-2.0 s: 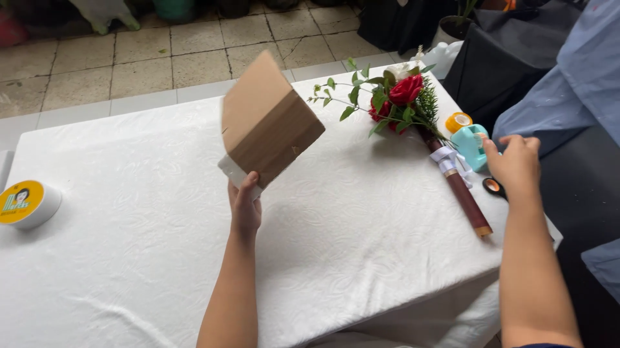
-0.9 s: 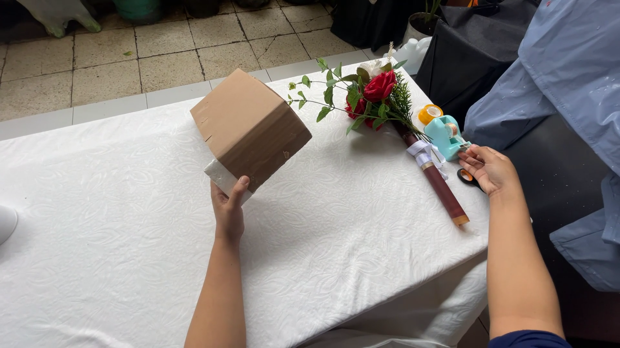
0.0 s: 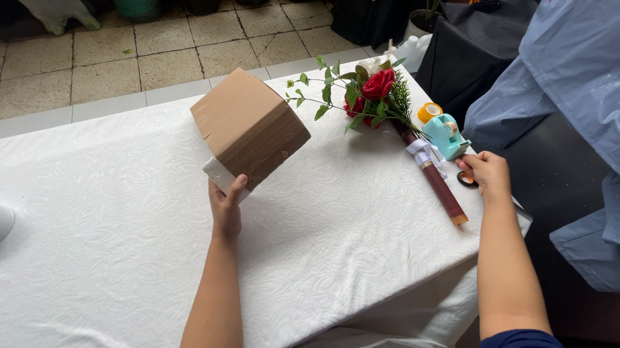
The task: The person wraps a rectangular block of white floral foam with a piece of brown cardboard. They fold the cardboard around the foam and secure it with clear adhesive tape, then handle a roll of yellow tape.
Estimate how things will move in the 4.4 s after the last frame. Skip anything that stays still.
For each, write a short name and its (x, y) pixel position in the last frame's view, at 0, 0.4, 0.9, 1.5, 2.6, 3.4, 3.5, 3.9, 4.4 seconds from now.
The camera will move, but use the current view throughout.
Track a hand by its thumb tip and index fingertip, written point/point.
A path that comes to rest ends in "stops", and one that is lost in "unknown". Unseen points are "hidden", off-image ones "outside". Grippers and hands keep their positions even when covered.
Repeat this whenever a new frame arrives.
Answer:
brown cardboard sheet: (249, 128) (242, 127) (243, 124) (242, 127) (239, 124) (239, 121) (234, 122) (230, 122) (228, 121)
left hand: (244, 176)/(235, 161) (242, 176)/(228, 160) (247, 172)/(228, 155) (247, 169)/(230, 157) (260, 171)/(237, 160) (268, 172)/(244, 161) (261, 171)/(237, 160) stops
right hand: (464, 157)/(473, 163) (431, 168)/(432, 172) (265, 186)/(262, 189) (268, 178)/(266, 184) (265, 174)/(267, 187) (273, 175)/(269, 181) (276, 171)/(271, 177) (279, 169)/(274, 174) (274, 171)/(271, 179)

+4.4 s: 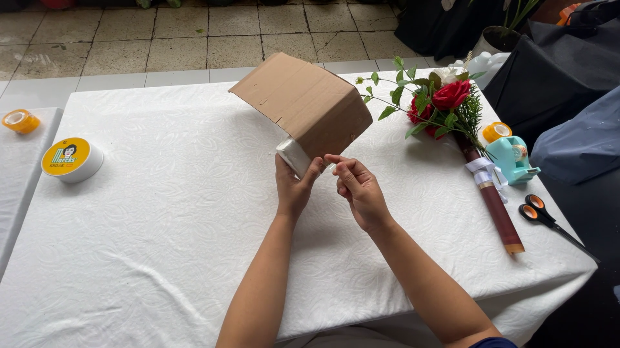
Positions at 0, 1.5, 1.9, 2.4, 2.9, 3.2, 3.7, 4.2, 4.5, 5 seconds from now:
brown cardboard sheet: (305, 107) (311, 115) (313, 114) (312, 112) (313, 112) (314, 110) (316, 105) (320, 108) (332, 114) (334, 112)
left hand: (323, 160)/(300, 151) (326, 158)/(303, 149) (330, 159)/(306, 148) (332, 161)/(307, 151) (332, 162)/(307, 154) (331, 163)/(306, 155) (333, 162)/(299, 152) (321, 153)/(276, 146) (328, 156)/(286, 146) (329, 158)/(297, 146)
right hand: (341, 163)/(336, 170) (336, 163)/(333, 170) (335, 163)/(334, 172) (337, 161)/(335, 171) (336, 164)/(336, 174) (335, 163)/(337, 176) (334, 163)/(338, 176) (332, 172)/(332, 175) stops

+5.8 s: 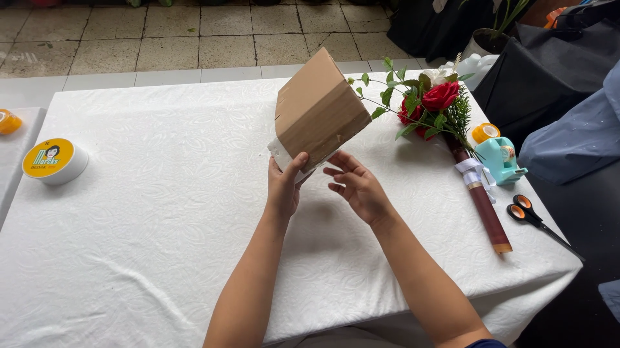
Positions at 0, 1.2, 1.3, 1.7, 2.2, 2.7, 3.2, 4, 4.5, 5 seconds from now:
brown cardboard sheet: (320, 109) (330, 112) (329, 111) (351, 122) (328, 110) (305, 99) (342, 111) (340, 128) (335, 143) (309, 122)
white foam block: (281, 155) (287, 160) (290, 164) (302, 167) (294, 162) (290, 163) (302, 165) (324, 176) (332, 184) (369, 120)
left hand: (311, 147)/(292, 142) (315, 156)/(309, 144) (318, 162)/(314, 146) (340, 182)/(321, 160) (330, 167)/(304, 156) (321, 158)/(297, 155) (337, 175)/(312, 157) (338, 191)/(322, 170) (337, 192)/(319, 175) (299, 176)/(258, 146)
right hand: (336, 180)/(331, 152) (330, 166)/(340, 160) (331, 167)/(343, 156) (357, 167)/(352, 153) (327, 170)/(331, 153) (327, 167)/(339, 143) (405, 141)/(418, 111) (333, 194)/(330, 153) (343, 189)/(339, 165) (383, 139)/(380, 130)

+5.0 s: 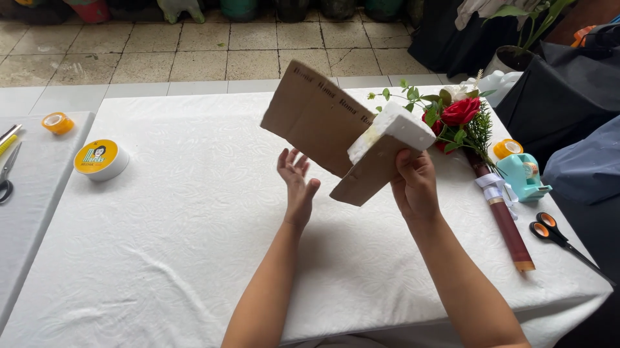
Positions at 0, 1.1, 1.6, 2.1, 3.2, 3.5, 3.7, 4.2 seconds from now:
brown cardboard sheet: (334, 130) (325, 167) (331, 193) (354, 192) (359, 206) stops
white foam block: (392, 130) (386, 140) (370, 147) (372, 147) (366, 153) (364, 154) stops
left hand: (323, 182)/(284, 152) (333, 197)/(330, 162) (318, 187)/(318, 159) (326, 180)/(331, 158) (328, 174)/(347, 168) (330, 168)/(344, 170) (336, 168)/(345, 170) (353, 183)/(331, 146)
right hand: (405, 149)/(403, 141) (407, 145)/(392, 155) (378, 157)/(378, 157) (367, 170)/(386, 150) (344, 188)/(367, 163) (346, 193)/(372, 162) (351, 197)/(374, 165) (354, 210)/(368, 162)

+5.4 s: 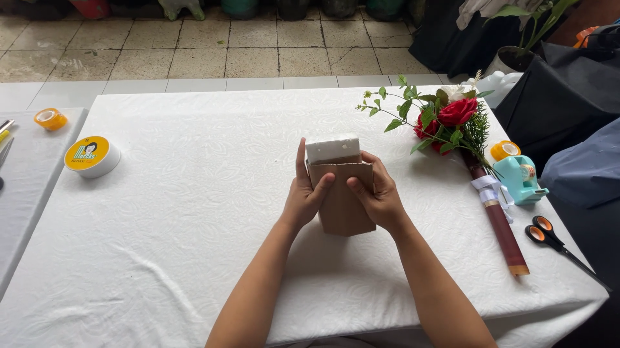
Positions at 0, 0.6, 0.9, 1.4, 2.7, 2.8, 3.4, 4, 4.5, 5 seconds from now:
brown cardboard sheet: (343, 198) (345, 201) (350, 201) (353, 195) (341, 195) (342, 195) (320, 181) (324, 185) stops
white foam block: (332, 149) (333, 156) (332, 160) (336, 165) (337, 147) (337, 148) (311, 140) (326, 144) stops
left hand: (333, 177)/(304, 146) (341, 182)/(317, 156) (341, 181)/(313, 164) (352, 194)/(314, 175) (356, 183)/(331, 170) (356, 182)/(331, 173) (324, 161)/(312, 166) (328, 173)/(321, 166) stops
right hand: (350, 180)/(349, 171) (361, 172)/(354, 176) (369, 169)/(359, 178) (373, 165)/(369, 174) (360, 160)/(351, 173) (357, 159)/(351, 173) (538, 179)/(545, 191) (536, 179)/(531, 189) (553, 192)/(554, 195) (549, 204)/(542, 214)

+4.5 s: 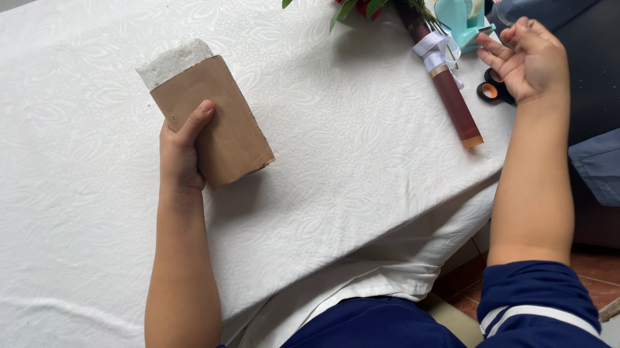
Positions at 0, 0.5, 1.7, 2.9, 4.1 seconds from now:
brown cardboard sheet: (215, 122) (216, 123) (110, 161) (106, 162) (54, 197)
white foam block: (174, 63) (167, 63) (43, 108) (68, 110) (68, 110)
small clear tape roll: (474, 8) (474, 8) (474, 8) (385, 105) (301, 143)
left hand: (210, 105)/(205, 94) (210, 105)/(204, 92) (107, 132)/(60, 140) (67, 136)/(69, 138) (306, 137)/(303, 122)
right hand: (512, 28)/(513, 33) (507, 46)/(498, 62) unknown

